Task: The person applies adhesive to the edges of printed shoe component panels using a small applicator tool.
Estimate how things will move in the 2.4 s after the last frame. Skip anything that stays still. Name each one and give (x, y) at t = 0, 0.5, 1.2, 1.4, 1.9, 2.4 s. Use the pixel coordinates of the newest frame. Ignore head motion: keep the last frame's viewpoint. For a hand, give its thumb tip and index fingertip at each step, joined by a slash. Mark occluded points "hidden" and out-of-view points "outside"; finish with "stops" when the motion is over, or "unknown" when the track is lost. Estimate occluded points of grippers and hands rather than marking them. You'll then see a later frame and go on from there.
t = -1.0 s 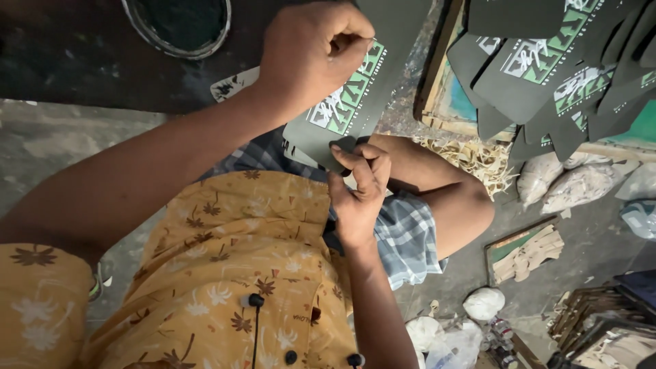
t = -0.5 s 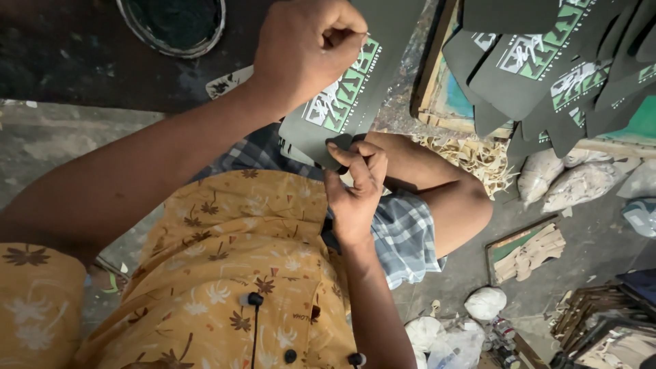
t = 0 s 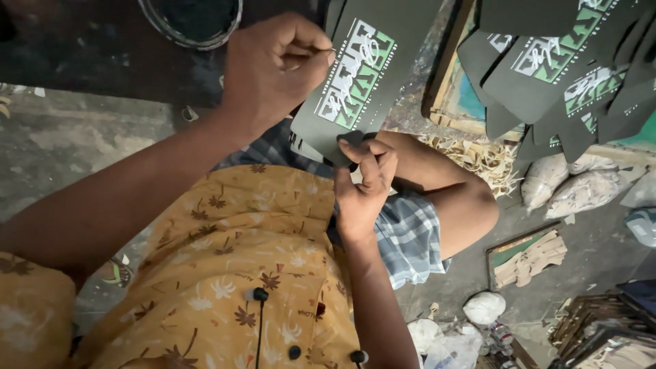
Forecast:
small thin applicator tool: (333, 50) (346, 38) (332, 64) (325, 85) stops
left hand: (330, 54)/(325, 47) (346, 38)/(338, 38) (327, 66)/(321, 66) (321, 88)/(316, 84) stops

